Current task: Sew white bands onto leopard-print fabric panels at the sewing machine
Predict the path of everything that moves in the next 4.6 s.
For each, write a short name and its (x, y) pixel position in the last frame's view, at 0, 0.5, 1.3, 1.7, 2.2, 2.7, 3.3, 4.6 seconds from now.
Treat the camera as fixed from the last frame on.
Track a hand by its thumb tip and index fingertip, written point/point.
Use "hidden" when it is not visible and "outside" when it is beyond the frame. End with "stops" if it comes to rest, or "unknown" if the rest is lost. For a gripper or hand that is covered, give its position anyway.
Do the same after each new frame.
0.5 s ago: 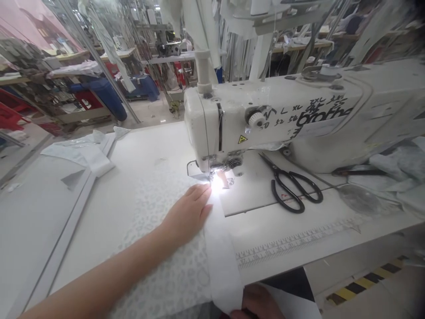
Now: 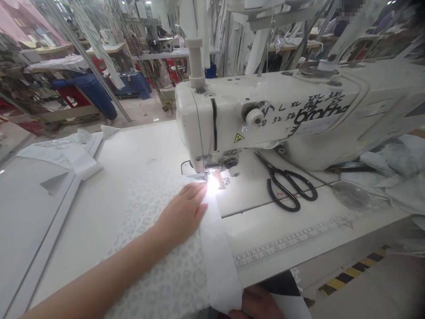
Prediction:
leopard-print fabric panel: (166, 261) (161, 271) (162, 246) (158, 236) (136, 250) (129, 225) (141, 245) (156, 255)
white fabric band: (219, 253) (219, 257) (223, 254) (223, 255) (216, 242) (214, 241) (216, 228) (228, 254)
left hand: (206, 204)/(211, 189) (207, 207)/(209, 189) (212, 235)/(211, 211) (213, 247)/(222, 231) (212, 281)/(222, 250) (205, 217)/(210, 201) (218, 318)/(230, 259) outside

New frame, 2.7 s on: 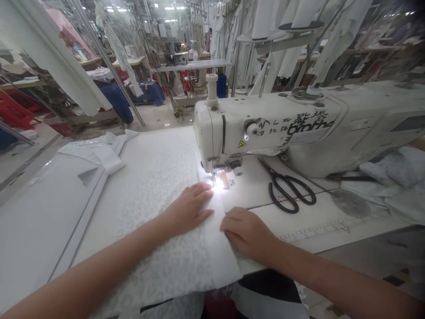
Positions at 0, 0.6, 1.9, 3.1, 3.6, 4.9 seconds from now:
leopard-print fabric panel: (156, 204) (160, 222) (172, 232) (157, 208) (160, 193) (173, 164)
white fabric band: (218, 230) (220, 221) (230, 241) (217, 227) (211, 193) (202, 169)
left hand: (211, 211)/(216, 197) (219, 295)/(231, 246) outside (210, 228)/(209, 210) (209, 226)/(217, 219) unknown
right hand: (227, 226)/(225, 238) (257, 308)/(245, 304) outside (243, 288)/(236, 298) (229, 223)/(224, 233) (226, 186)/(221, 184)

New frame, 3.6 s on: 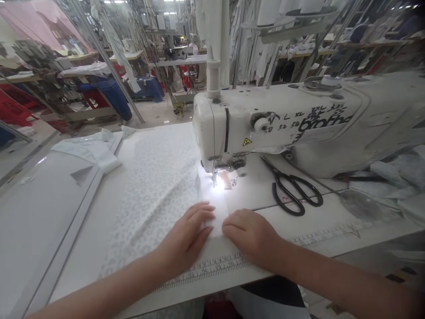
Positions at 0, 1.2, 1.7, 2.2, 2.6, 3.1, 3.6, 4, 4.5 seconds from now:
leopard-print fabric panel: (156, 195) (171, 163) (163, 240) (159, 253) (152, 217) (154, 220) (152, 222) (153, 222) (165, 240)
white fabric band: (211, 195) (202, 168) (167, 206) (152, 197) (162, 190) (162, 191) (161, 191) (161, 191) (157, 189)
right hand: (231, 228)/(226, 238) (228, 187)/(222, 185) (223, 222)/(215, 200) (223, 235)/(216, 209) (219, 210)/(216, 194) (221, 209)/(215, 192) (222, 210)/(216, 192) stops

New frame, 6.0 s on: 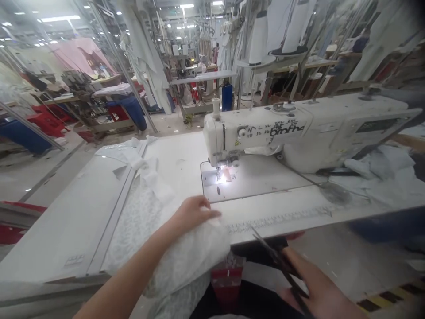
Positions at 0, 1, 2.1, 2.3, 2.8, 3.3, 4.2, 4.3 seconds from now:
leopard-print fabric panel: (159, 226) (148, 249) (148, 254) (148, 252) (147, 251) (153, 236) stops
white fabric band: (161, 189) (173, 218) (176, 222) (176, 219) (176, 223) (180, 207) (177, 200) (177, 201)
black scissors: (282, 263) (254, 288) (252, 287) (248, 282) (254, 290) (273, 278) (284, 183) (284, 183)
left hand: (214, 209)/(207, 209) (231, 258)/(230, 255) (214, 247)/(213, 247) (218, 253)/(217, 255) (218, 263)/(218, 273) (241, 228)/(239, 226) (205, 212)/(216, 203) (205, 217)/(217, 205)
right hand: (279, 276)/(276, 262) (254, 309)/(264, 297) (254, 306)/(267, 303) (249, 300)/(263, 296) (250, 306)/(269, 314) (267, 290)/(286, 301) (226, 278)/(209, 260) (233, 272)/(219, 254)

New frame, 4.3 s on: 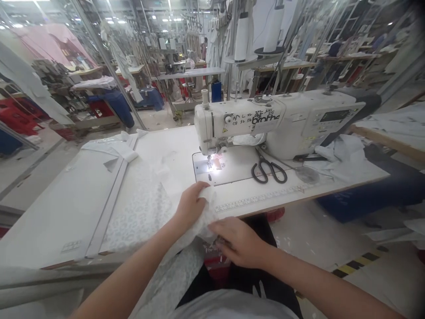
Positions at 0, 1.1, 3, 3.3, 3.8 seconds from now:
leopard-print fabric panel: (149, 213) (177, 253) (150, 283) (167, 232) (185, 230)
white fabric band: (171, 184) (180, 212) (157, 253) (184, 215) hidden
left hand: (198, 199)/(208, 188) (210, 250)/(209, 246) (107, 217)/(107, 212) (174, 181)/(168, 161) (201, 196)/(197, 188)
right hand: (222, 238)/(210, 225) (225, 228)/(235, 247) (187, 256)/(206, 263) (196, 251)/(198, 250) (214, 274)/(213, 279)

